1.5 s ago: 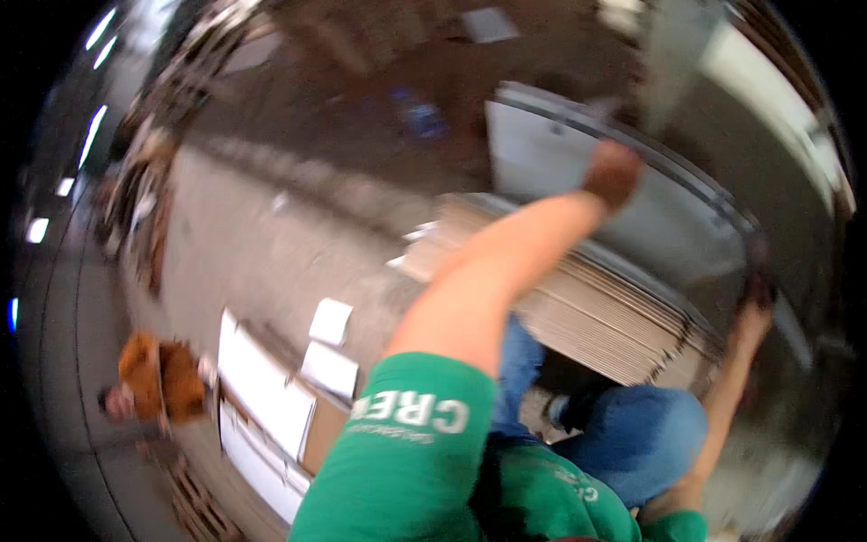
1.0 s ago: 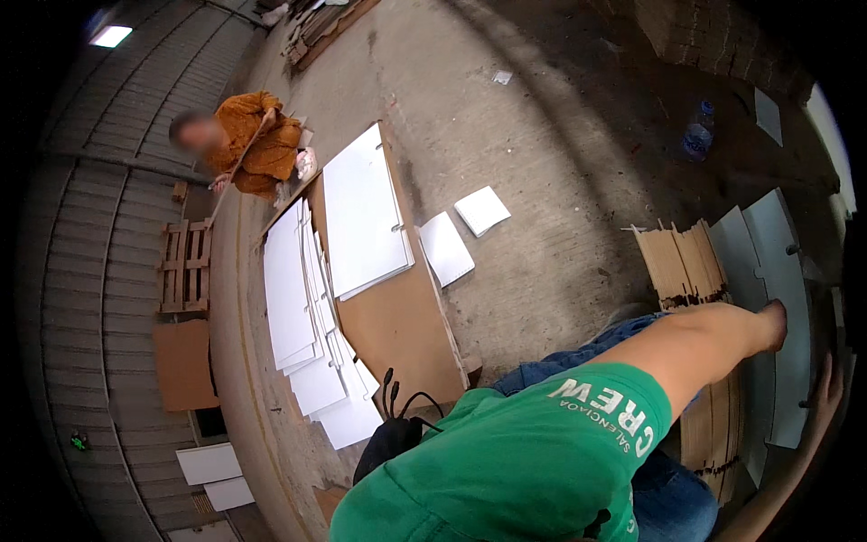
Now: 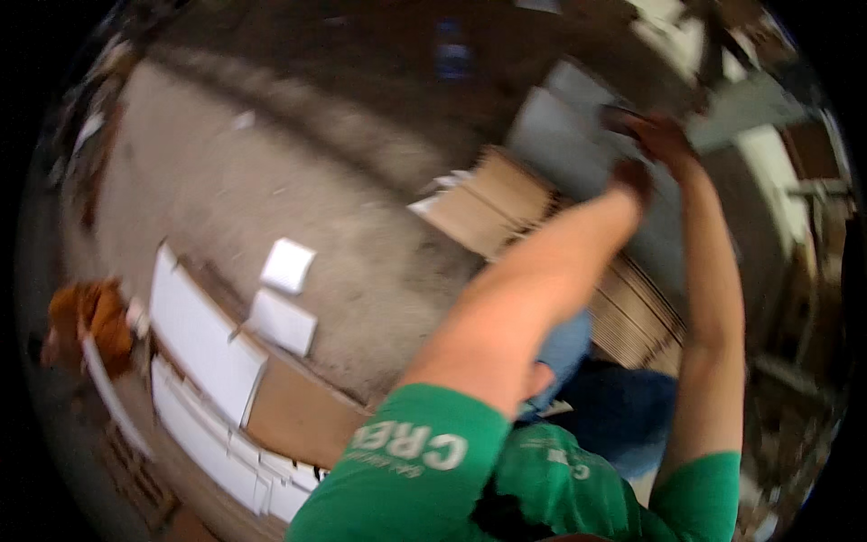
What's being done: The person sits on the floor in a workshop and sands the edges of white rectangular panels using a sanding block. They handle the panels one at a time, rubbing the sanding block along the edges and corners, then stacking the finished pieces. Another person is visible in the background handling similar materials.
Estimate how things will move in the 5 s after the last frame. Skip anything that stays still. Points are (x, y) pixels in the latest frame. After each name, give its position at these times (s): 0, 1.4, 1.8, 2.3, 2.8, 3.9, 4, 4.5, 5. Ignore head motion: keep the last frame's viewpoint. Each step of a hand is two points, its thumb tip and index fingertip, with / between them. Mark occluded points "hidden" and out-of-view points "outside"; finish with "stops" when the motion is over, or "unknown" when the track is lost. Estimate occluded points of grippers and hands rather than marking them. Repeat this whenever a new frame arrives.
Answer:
dark reddish sanding block: (619, 119) (727, 259) (704, 267) (719, 321) (712, 305) (717, 324) (718, 325) (722, 281) (587, 135)
white notched panel: (603, 183) (639, 233) (633, 240) (632, 234) (610, 260) hidden hidden hidden hidden
white notched panel: hidden (642, 180) (642, 180) (642, 180) (617, 187) (595, 252) (595, 255) (621, 255) (612, 210)
left hand: (637, 191)/(635, 182) (634, 204)/(628, 191) (673, 258)/(661, 241) (674, 258)/(663, 242) (554, 61)/(531, 66) (502, 151)/(501, 133) (493, 150)/(491, 132) (506, 148)/(513, 123) (561, 142)/(553, 133)
right hand: (631, 118)/(642, 137) (739, 275)/(738, 277) (709, 273)/(710, 273) (731, 341)/(726, 337) (720, 320)/(715, 317) (718, 336)/(717, 329) (719, 336)/(720, 331) (731, 299)/(725, 298) (596, 133)/(600, 127)

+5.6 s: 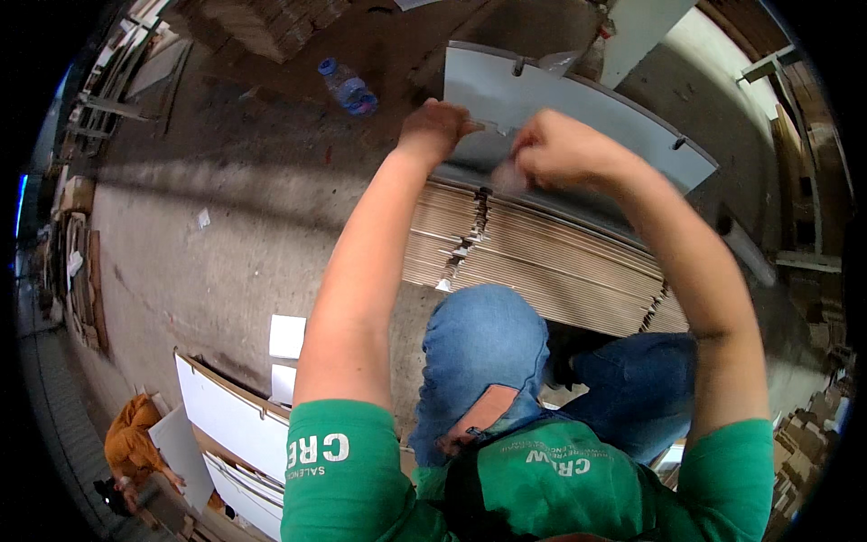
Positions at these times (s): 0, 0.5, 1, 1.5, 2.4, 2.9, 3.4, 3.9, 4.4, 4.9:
dark reddish sanding block: (508, 176) (681, 168) (646, 158) (599, 149) (671, 176) (705, 237) (707, 221) (696, 279) (711, 272) (715, 264)
white notched panel: (562, 183) (563, 166) (566, 163) (555, 151) (552, 167) (562, 165) (535, 148) (562, 199) (555, 188) (555, 188)
left hand: (478, 127)/(460, 118) (487, 123)/(476, 107) (489, 113)/(481, 98) (496, 107)/(483, 92) (641, 183)/(626, 166) (642, 174)/(626, 158) (597, 154)/(585, 141) (551, 309)/(615, 246) (578, 297)/(632, 225) (607, 205)/(594, 163)
right hand: (526, 169)/(521, 165) (703, 172)/(697, 168) (496, 105)/(502, 90) (621, 152)/(610, 141) (676, 184)/(679, 177) (720, 245)/(715, 246) (706, 243)/(702, 239) (681, 306)/(692, 299) (700, 294)/(709, 289) (709, 283)/(716, 278)

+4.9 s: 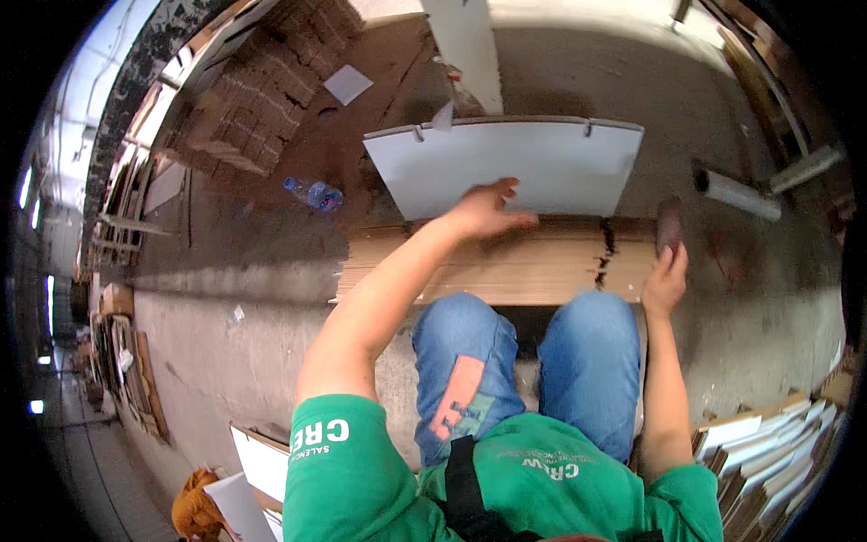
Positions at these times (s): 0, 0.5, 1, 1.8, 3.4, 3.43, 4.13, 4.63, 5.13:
dark reddish sanding block: (669, 226) (667, 207) (629, 168) (595, 164) (642, 226) (641, 227) (633, 235) (637, 234) (620, 239)
white notched panel: (504, 165) (511, 169) (509, 168) (507, 187) (502, 205) (503, 206) (497, 201) (492, 197) (492, 206)
left hand: (521, 220)/(506, 187) (484, 139)/(492, 124) (513, 151)/(514, 133) (559, 165)/(541, 157) (551, 216)/(544, 202) (549, 214)/(543, 200) (543, 203)/(537, 191) (541, 206)/(536, 194) (520, 212)/(517, 203)
right hand: (668, 248)/(678, 240) (680, 212)/(686, 199) (646, 170)/(644, 169) (602, 157)/(612, 169) (665, 221)/(659, 212) (665, 226)/(660, 215) (640, 256)/(649, 237) (636, 253)/(641, 244) (623, 261)/(630, 249)

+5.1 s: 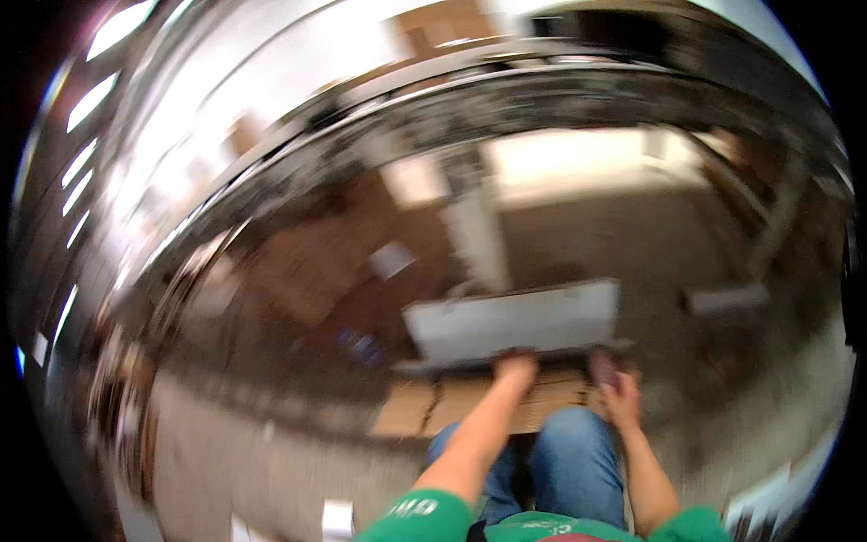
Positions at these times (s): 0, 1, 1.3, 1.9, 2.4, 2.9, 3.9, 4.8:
dark reddish sanding block: (604, 369) (617, 355) (621, 356) stops
white notched panel: (508, 363) (510, 353) (509, 355) (506, 352) (513, 347) (502, 351) (495, 351) (503, 354)
left hand: (527, 363)/(526, 358) (542, 345)/(538, 333) (547, 349)/(542, 341) (545, 353)/(542, 339) (549, 348)/(546, 334) (536, 354)/(533, 345) (504, 349)/(502, 347) (512, 365)/(508, 338)
right hand: (607, 385)/(614, 375) (617, 368)/(630, 357) (622, 370)/(634, 360) stops

